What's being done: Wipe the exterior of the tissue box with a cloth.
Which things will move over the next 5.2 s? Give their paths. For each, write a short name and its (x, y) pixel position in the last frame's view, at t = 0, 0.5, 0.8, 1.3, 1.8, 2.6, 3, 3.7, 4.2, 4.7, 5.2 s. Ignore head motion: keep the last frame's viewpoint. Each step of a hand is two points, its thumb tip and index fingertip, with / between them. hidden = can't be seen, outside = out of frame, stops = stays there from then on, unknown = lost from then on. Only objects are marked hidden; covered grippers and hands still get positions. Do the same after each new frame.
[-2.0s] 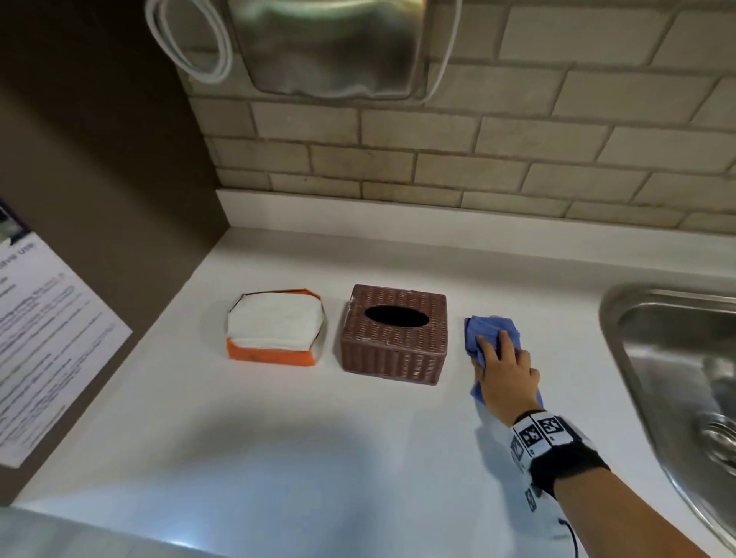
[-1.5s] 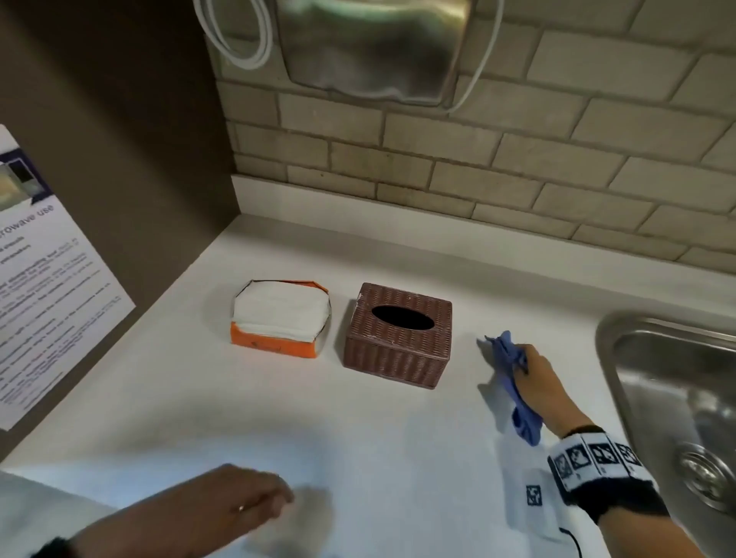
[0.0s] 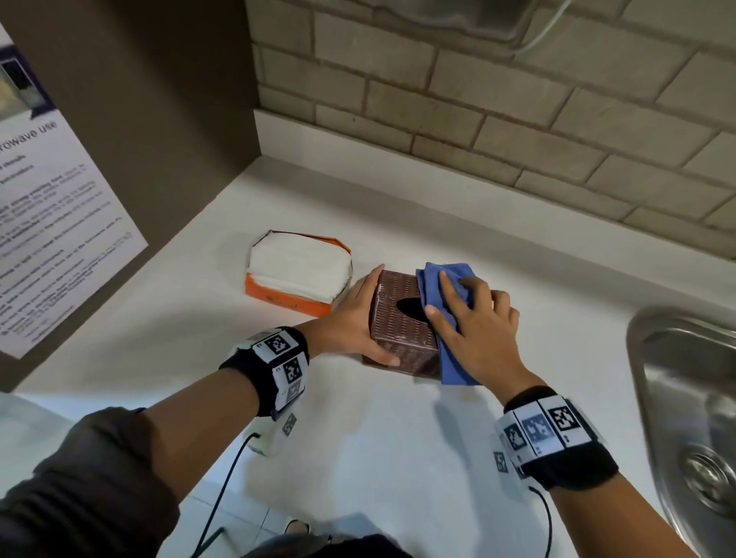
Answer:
blue cloth: (449, 316) (416, 311) (416, 313) (427, 298) (418, 309) (423, 315) (433, 313) (456, 322) (467, 352) (476, 357) (400, 321)
brown woven tissue box: (412, 322) (432, 327) (433, 327) (428, 328) (436, 329) stops
left hand: (401, 366)/(379, 268) (398, 363)/(390, 284) (395, 365)/(401, 296) (402, 358)/(389, 277) stops
right hand: (431, 310)/(439, 281) (399, 332)/(378, 309) (391, 340)/(374, 318) (409, 301)/(393, 280) (400, 328)/(394, 303) (408, 322)/(391, 305) (413, 313)/(396, 298) (463, 339)/(437, 319) (497, 384)/(445, 355) (469, 358)/(446, 333) (383, 335)/(399, 284)

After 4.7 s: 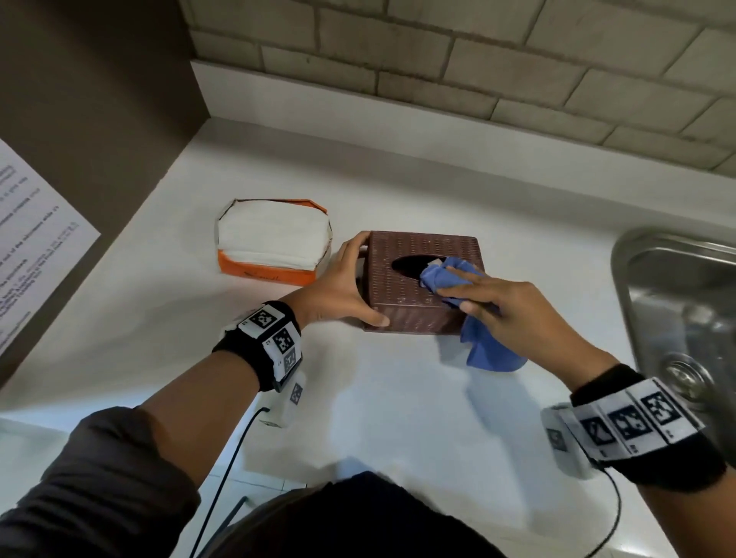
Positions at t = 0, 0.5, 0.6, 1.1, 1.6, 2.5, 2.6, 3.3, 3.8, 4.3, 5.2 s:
blue cloth: (471, 301) (390, 276) (413, 280) (451, 280) (451, 275) (426, 283) (388, 290) (443, 280) (372, 282) (387, 273) (482, 286)
left hand: (390, 322)/(376, 233) (392, 320)/(377, 234) (390, 321)/(374, 235) (389, 322)/(374, 234) (389, 321)/(371, 235) (390, 322)/(367, 235) (387, 321)/(358, 236) (390, 321)/(366, 235) (374, 320)/(377, 280) (392, 302)/(378, 250) (396, 315)/(370, 232)
right hand: (464, 304)/(439, 282) (374, 293)/(383, 238) (401, 286)/(399, 239) (448, 278)/(441, 243) (448, 260)/(450, 235) (433, 310)/(416, 277) (394, 309)/(377, 279) (444, 246)/(435, 222) (367, 298)/(354, 267) (385, 267)/(375, 237) (506, 249)/(479, 240)

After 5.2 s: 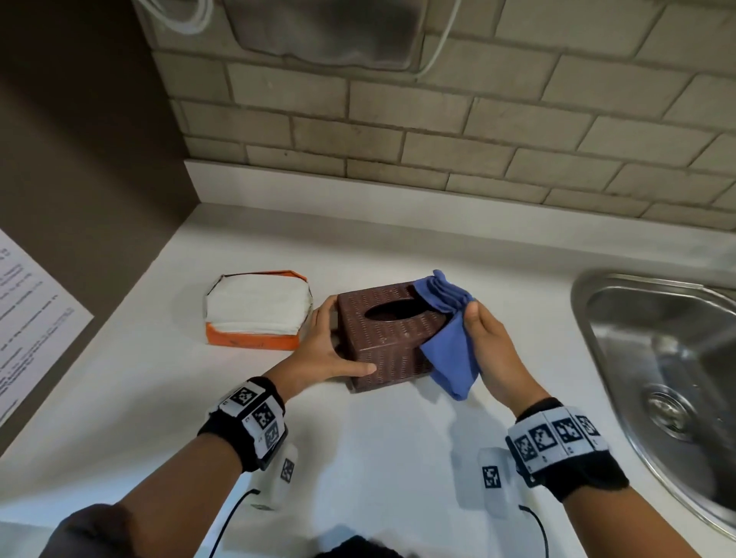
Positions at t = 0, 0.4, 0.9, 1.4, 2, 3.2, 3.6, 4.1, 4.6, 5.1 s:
blue cloth: (451, 337) (460, 319) (421, 298) (380, 306) (433, 302) (410, 305) (397, 313) (441, 320) (453, 329) (419, 314)
brown woven tissue box: (394, 335) (396, 327) (389, 315) (400, 316) (393, 322) (384, 328) (396, 324) (387, 335) (401, 349) (392, 344)
flat dark brown tissue box lid: hidden hidden (395, 345) (378, 357) (395, 350) (385, 356) (362, 364) (393, 362) (416, 381) (395, 373)
left hand: (376, 371)/(347, 295) (366, 314)/(339, 288) (389, 353)/(356, 286) (381, 346)/(361, 295) (370, 354)/(356, 300) (367, 359)/(355, 302) (366, 358)/(356, 300) (364, 363)/(354, 310) (374, 386)/(367, 313) (399, 362)/(384, 297)
right hand: (466, 302)/(443, 296) (480, 281)/(449, 273) (413, 305)/(398, 279) (382, 320)/(365, 293) (433, 305)/(421, 279) (402, 325)/(398, 289) (362, 325)/(357, 305) (444, 299)/(437, 262) (451, 359)/(430, 268) (417, 336)/(393, 291)

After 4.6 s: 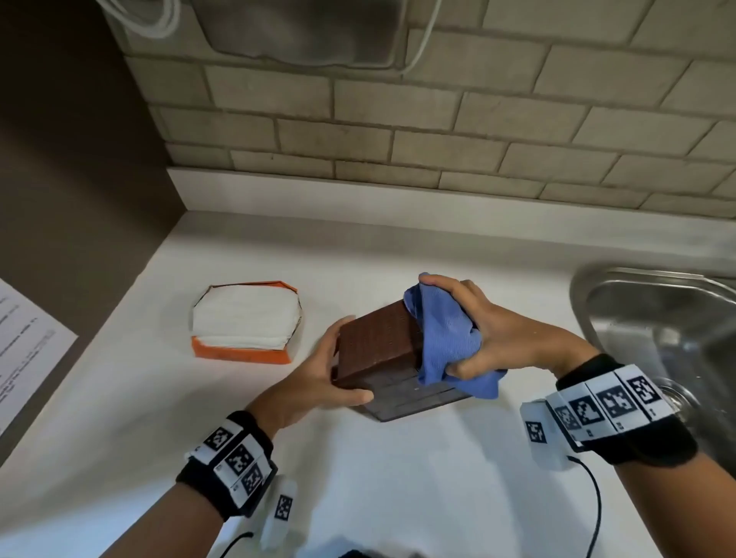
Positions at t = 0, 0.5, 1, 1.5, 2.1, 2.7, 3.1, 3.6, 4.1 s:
blue cloth: (449, 339) (412, 326) (397, 304) (382, 316) (419, 311) (423, 324) (437, 311) (473, 355) (453, 358)
brown woven tissue box: (396, 360) (386, 357) (380, 344) (387, 338) (390, 336) (384, 335) (380, 323) (384, 324) (408, 355)
flat dark brown tissue box lid: (412, 394) (390, 387) (390, 375) (370, 380) (396, 367) (393, 375) (393, 365) (395, 366) hidden
left hand: (369, 399)/(360, 321) (394, 374)/(377, 306) (384, 378)/(362, 312) (384, 377)/(369, 307) (388, 375)/(367, 307) (388, 383)/(361, 308) (378, 381)/(358, 306) (363, 391)/(368, 344) (412, 403)/(389, 293)
right hand: (447, 370)/(422, 276) (410, 350)/(384, 302) (373, 337)/(380, 286) (362, 328)/(359, 303) (409, 335)/(405, 287) (435, 300)/(422, 269) (465, 282)/(413, 282) (434, 388)/(432, 251) (424, 400)/(406, 289)

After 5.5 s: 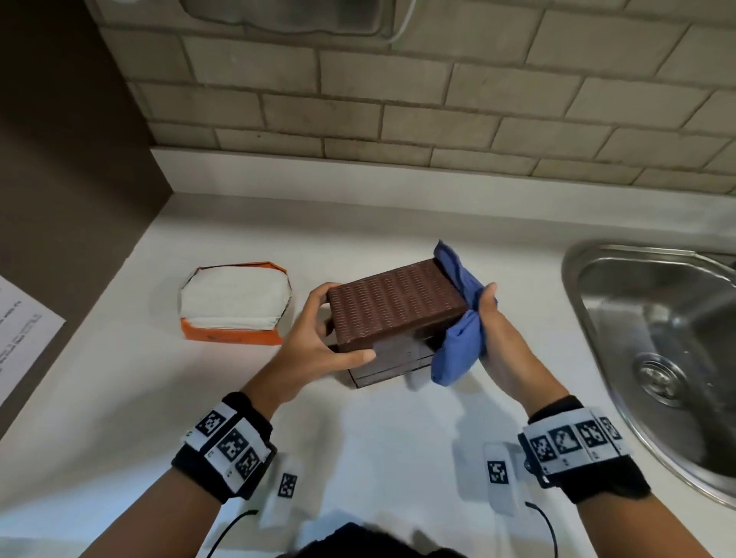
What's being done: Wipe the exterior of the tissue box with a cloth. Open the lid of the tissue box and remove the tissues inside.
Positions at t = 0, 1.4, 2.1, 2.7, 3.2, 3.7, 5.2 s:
blue cloth: (462, 320) (434, 291) (451, 282) (438, 301) (427, 312) (424, 326) (500, 342)
brown woven tissue box: (397, 319) (383, 312) (388, 305) (388, 302) (384, 324) (384, 327) (367, 337)
flat dark brown tissue box lid: (399, 353) (388, 349) (397, 341) (387, 300) (384, 317) (380, 320) (368, 322)
left hand: (372, 358)/(351, 291) (386, 360)/(350, 273) (392, 355)/(365, 283) (374, 272)/(393, 278) (373, 288)/(394, 300) (372, 290)/(392, 300) (337, 296)/(356, 315)
right hand: (483, 282)/(439, 284) (413, 317)/(407, 260) (448, 275)/(438, 224) (418, 288)/(426, 235) (395, 307)/(387, 264) (396, 315)/(389, 268) (467, 339)/(471, 303)

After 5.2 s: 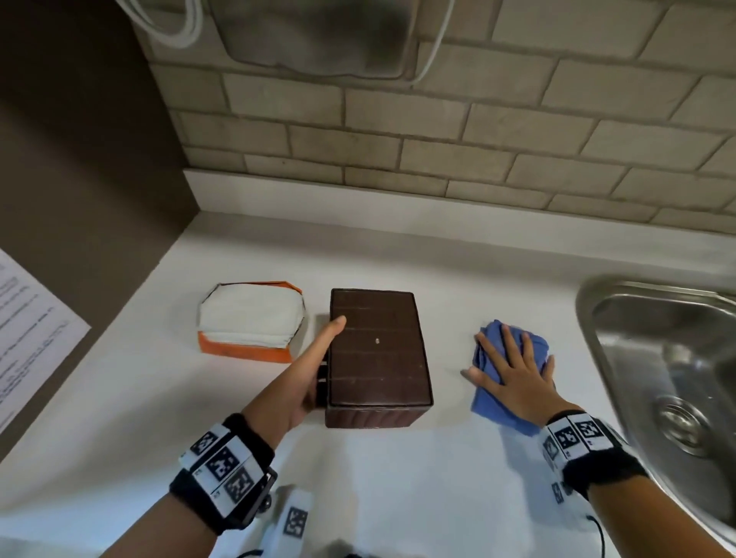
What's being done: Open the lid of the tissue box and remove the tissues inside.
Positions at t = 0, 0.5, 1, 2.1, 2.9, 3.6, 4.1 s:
brown woven tissue box: (376, 361) (386, 347) (396, 353) (394, 339) (397, 342) (395, 342) (396, 359)
flat dark brown tissue box lid: (377, 346) (389, 334) (401, 339) (396, 325) (398, 326) (398, 326) (398, 317)
left hand: (349, 319)/(366, 338) (364, 309)/(380, 328) (344, 311)/(368, 346) (382, 381)/(337, 292) (377, 383)/(354, 293) (370, 383)/(364, 296) (365, 386)/(357, 296)
right hand: (476, 369)/(481, 332) (421, 346)/(415, 322) (440, 330)/(431, 334) (414, 363)/(429, 334) (479, 370)/(448, 336) (484, 378)/(453, 340) (458, 347)/(437, 310)

